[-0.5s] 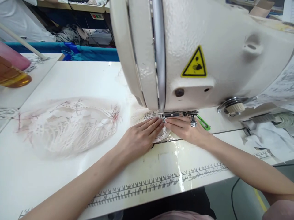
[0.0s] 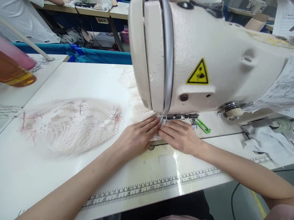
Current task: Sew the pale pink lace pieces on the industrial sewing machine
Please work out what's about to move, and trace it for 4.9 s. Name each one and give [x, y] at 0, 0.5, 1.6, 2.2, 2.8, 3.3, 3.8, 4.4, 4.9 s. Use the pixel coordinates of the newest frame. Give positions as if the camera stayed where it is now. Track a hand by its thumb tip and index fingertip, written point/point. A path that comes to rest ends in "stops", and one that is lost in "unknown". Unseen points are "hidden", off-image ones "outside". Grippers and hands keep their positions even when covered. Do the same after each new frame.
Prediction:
pale pink lace piece: [149, 118] [147, 117] [146, 116] [147, 116] [145, 114] [144, 114] [143, 113] stops
left hand: [150, 134]/[162, 125] [156, 134]/[162, 123] [160, 133]/[163, 121] [157, 133]/[160, 130] [155, 131]/[160, 126] [157, 131]/[161, 123] [161, 131]/[164, 122] [159, 133]/[165, 125] [158, 131]/[162, 122]
right hand: [166, 132]/[161, 134] [169, 131]/[161, 131] [178, 124]/[170, 123] [174, 127]/[167, 127] [170, 130]/[164, 130] [174, 127]/[164, 129] [178, 123]/[169, 122] [168, 130]/[167, 122] [165, 134]/[162, 123]

